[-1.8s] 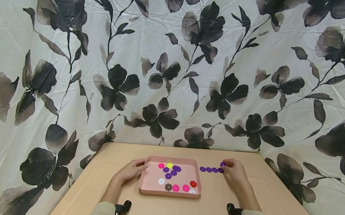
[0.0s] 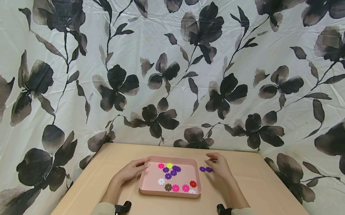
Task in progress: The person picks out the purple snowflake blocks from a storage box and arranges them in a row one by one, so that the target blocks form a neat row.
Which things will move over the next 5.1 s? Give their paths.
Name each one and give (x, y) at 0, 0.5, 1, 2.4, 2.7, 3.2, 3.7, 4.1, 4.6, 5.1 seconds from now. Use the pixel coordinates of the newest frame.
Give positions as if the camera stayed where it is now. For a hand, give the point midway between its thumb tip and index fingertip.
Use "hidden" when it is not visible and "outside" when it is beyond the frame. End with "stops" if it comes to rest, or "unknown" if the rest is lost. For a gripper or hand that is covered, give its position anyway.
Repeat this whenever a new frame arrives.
purple snowflake block: (178, 169) (178, 169) (178, 169) (178, 170) (179, 171) (179, 172) (179, 170) (183, 166) (189, 162) (195, 161)
right hand: (206, 159) (194, 159) (186, 162) (176, 172) (176, 173) (176, 174) (176, 173) (180, 167) (188, 164) (194, 163)

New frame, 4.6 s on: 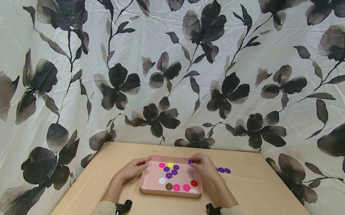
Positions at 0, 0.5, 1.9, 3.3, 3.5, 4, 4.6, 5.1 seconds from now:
purple snowflake block: (190, 162) (196, 161) (204, 169) (204, 174) stops
right hand: (189, 164) (195, 162) (204, 172) (203, 176) (204, 173) (201, 160) (191, 161) (182, 165)

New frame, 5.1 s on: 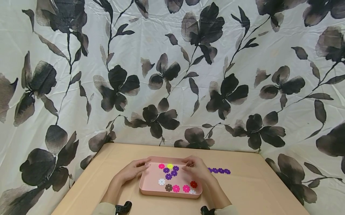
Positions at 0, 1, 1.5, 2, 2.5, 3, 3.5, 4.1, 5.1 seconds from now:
purple snowflake block: (174, 173) (174, 173) (174, 173) (175, 176) (176, 177) (177, 176) (179, 173) (186, 165) (199, 163)
right hand: (182, 166) (173, 172) (172, 175) (173, 177) (173, 179) (173, 178) (179, 172) (185, 166) (199, 165)

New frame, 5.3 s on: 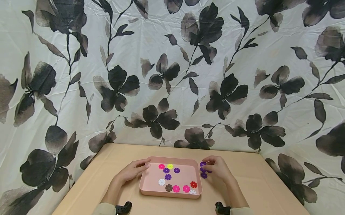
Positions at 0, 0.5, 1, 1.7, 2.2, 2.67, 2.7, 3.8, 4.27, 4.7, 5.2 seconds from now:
purple snowflake block: (203, 164) (209, 169) (209, 174) stops
right hand: (202, 165) (209, 170) (209, 176) (210, 178) (210, 178) (210, 169) (209, 168) (184, 162) (177, 167) (174, 170) (173, 174)

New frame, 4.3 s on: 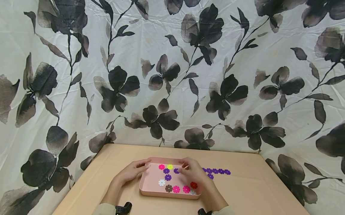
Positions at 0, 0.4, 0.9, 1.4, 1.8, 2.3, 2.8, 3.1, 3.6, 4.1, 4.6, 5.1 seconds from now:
purple snowflake block: (176, 171) (176, 171) (176, 171) (177, 175) (177, 176) (178, 174) (182, 171) (186, 168) (196, 164) (205, 163) (212, 166) (216, 169)
right hand: (177, 167) (174, 170) (173, 174) (174, 177) (175, 179) (175, 177) (180, 171) (184, 168) (195, 165) (204, 164) (211, 168) (215, 171)

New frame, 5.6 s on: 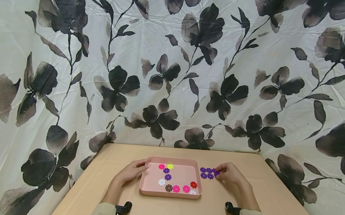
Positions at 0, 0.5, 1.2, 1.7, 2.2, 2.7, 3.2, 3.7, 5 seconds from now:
right hand: (216, 176) (216, 179) (216, 179) (217, 175) (208, 160) (196, 161) (184, 163) (174, 167) (165, 179)

